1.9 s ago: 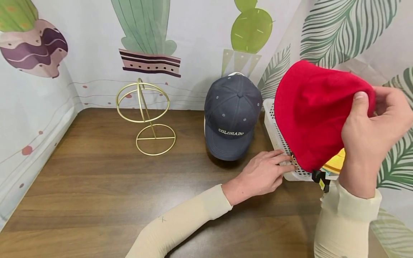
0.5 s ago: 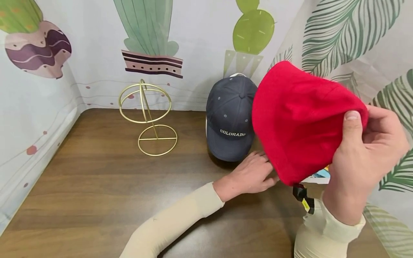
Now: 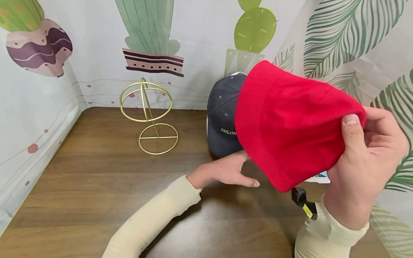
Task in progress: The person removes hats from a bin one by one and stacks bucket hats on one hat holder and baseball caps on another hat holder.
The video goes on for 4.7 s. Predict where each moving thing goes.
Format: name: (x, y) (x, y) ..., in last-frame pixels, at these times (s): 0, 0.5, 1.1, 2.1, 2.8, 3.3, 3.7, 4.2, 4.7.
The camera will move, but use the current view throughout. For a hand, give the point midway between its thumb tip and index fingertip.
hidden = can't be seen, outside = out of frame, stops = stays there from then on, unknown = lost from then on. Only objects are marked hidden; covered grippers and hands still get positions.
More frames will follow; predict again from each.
red bucket hat: (292, 122) (282, 125) (266, 125) (241, 102) (255, 103) (269, 100) (262, 100) (258, 103) (265, 101)
left hand: (261, 168) (242, 152) (231, 136) (227, 139) (236, 143) (244, 142) (236, 137) (228, 137) (209, 123)
right hand: (342, 111) (333, 113) (314, 105) (231, 151) (238, 140) (248, 134) (243, 133) (245, 129) (254, 126)

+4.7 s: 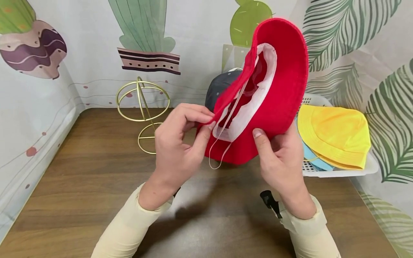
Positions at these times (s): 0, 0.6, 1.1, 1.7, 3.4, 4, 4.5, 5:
red bucket hat: (261, 97) (255, 88) (251, 89) (250, 93) (248, 89) (264, 99) (257, 106) (234, 110)
left hand: (205, 121) (179, 106) (166, 99) (163, 96) (165, 103) (178, 118) (185, 113) (180, 96)
right hand: (251, 123) (271, 112) (291, 103) (311, 100) (307, 102) (305, 104) (301, 102) (280, 100)

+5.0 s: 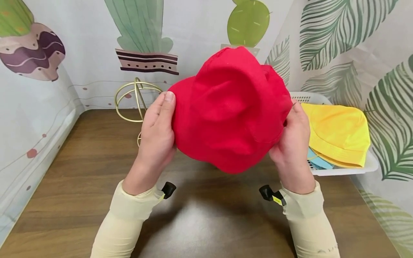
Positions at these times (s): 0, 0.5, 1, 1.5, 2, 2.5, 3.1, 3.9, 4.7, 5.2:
red bucket hat: (230, 110) (217, 109) (194, 105) (172, 101) (154, 99) (149, 99) (146, 104) (144, 110) (148, 116) (148, 116)
left hand: (176, 96) (166, 92) (142, 92) (121, 88) (107, 84) (104, 92) (101, 97) (106, 108) (115, 116) (116, 117)
right hand: (277, 99) (264, 100) (245, 96) (221, 95) (199, 93) (190, 94) (184, 99) (178, 107) (179, 114) (177, 116)

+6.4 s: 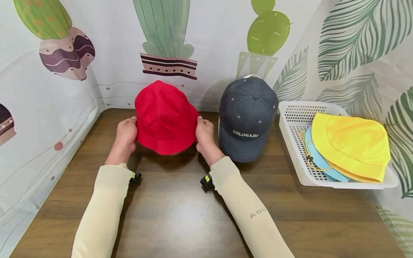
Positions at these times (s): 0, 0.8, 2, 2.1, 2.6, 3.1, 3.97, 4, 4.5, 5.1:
left hand: (134, 118) (121, 107) (129, 96) (133, 97) (154, 105) (182, 115) (226, 145) (227, 146) (244, 156) (261, 165)
right hand: (192, 119) (193, 115) (197, 105) (199, 104) (219, 95) (240, 90) (291, 79) (293, 79) (316, 79) (335, 85)

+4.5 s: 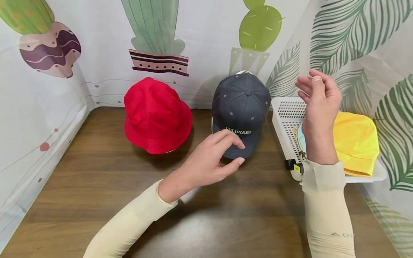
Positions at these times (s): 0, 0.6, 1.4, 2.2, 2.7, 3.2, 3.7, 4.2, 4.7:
yellow bucket hat: (352, 143) (352, 143) (352, 143) (352, 143) (352, 143) (342, 136) (332, 129) (334, 124) (336, 117)
left hand: (237, 154) (254, 162) (277, 169) (298, 173) stops
right hand: (307, 75) (326, 80) (344, 88) (360, 105) (353, 116) unknown

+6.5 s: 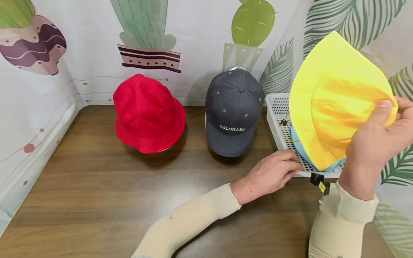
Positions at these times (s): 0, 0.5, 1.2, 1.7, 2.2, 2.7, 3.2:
yellow bucket hat: (338, 102) (343, 98) (318, 101) (307, 102) (301, 103) (293, 103) (277, 106)
left hand: (293, 170) (293, 171) (289, 172) (280, 176) (252, 190) (227, 135) (233, 124)
right hand: (379, 98) (397, 99) (364, 100) (349, 100) (342, 100) (331, 100) (314, 101)

